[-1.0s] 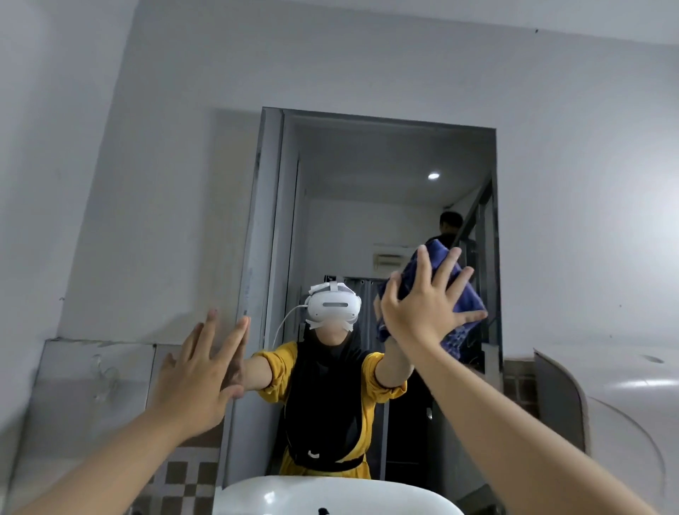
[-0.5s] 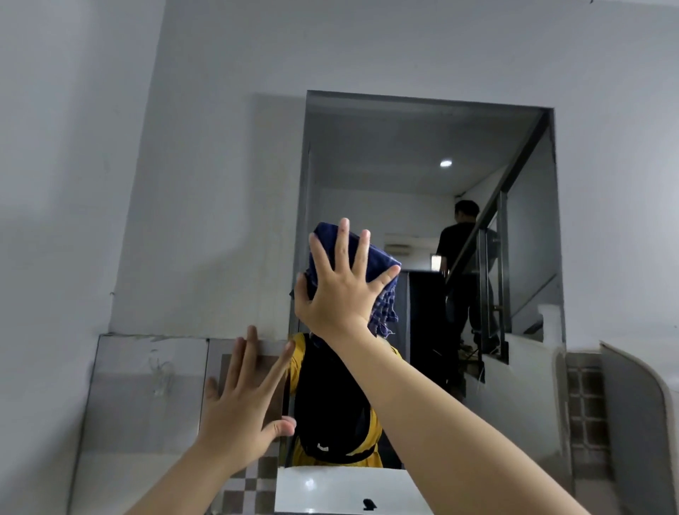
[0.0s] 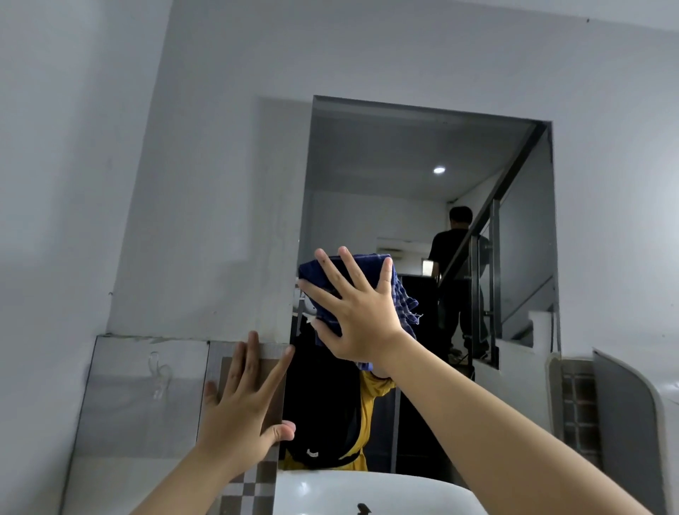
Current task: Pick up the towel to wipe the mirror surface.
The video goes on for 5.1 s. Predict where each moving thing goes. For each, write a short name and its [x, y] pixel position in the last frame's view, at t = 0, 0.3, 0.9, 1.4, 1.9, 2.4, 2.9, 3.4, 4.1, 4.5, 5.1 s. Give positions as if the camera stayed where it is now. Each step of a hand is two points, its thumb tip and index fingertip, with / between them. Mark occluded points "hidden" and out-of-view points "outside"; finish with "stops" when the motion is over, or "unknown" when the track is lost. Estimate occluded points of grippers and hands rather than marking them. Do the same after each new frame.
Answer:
dark blue plaid towel: [359, 302] [417, 310] [532, 305] [448, 340] [346, 337] [411, 372] [533, 396] [445, 409] [356, 423] [499, 427] [464, 506]
left hand: [301, 446]/[287, 353] [306, 427]/[287, 347] [298, 425]/[287, 345] [298, 442]/[281, 384] [286, 450]/[274, 385] [288, 454]/[280, 380] [285, 457]/[283, 379] [285, 482]/[278, 405] [290, 500]/[278, 425] outside/[279, 428] [296, 514]/[281, 429]
right hand: [316, 319]/[304, 278] [374, 332]/[360, 294] [492, 293]/[506, 259] [403, 325]/[423, 292] [300, 350]/[298, 308] [375, 400]/[353, 361] [487, 384]/[499, 346] [394, 404]/[402, 363] [328, 464]/[303, 426] [457, 440]/[442, 400] [420, 495]/[436, 454]

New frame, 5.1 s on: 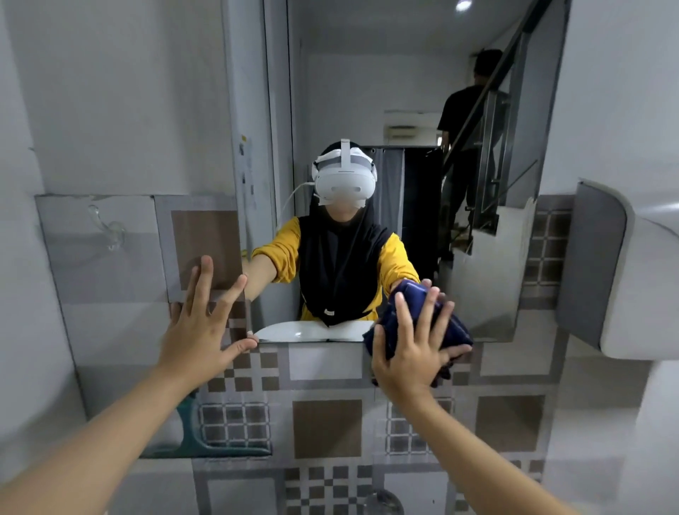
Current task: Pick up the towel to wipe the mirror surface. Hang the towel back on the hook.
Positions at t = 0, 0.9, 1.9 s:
dark blue plaid towel: [418, 329] [146, 347] [100, 251]
left hand: [263, 338]/[245, 275] [137, 298]/[153, 298] [65, 210]/[66, 191]
right hand: [379, 324]/[397, 292] [148, 317]/[153, 275] [114, 203]/[94, 187]

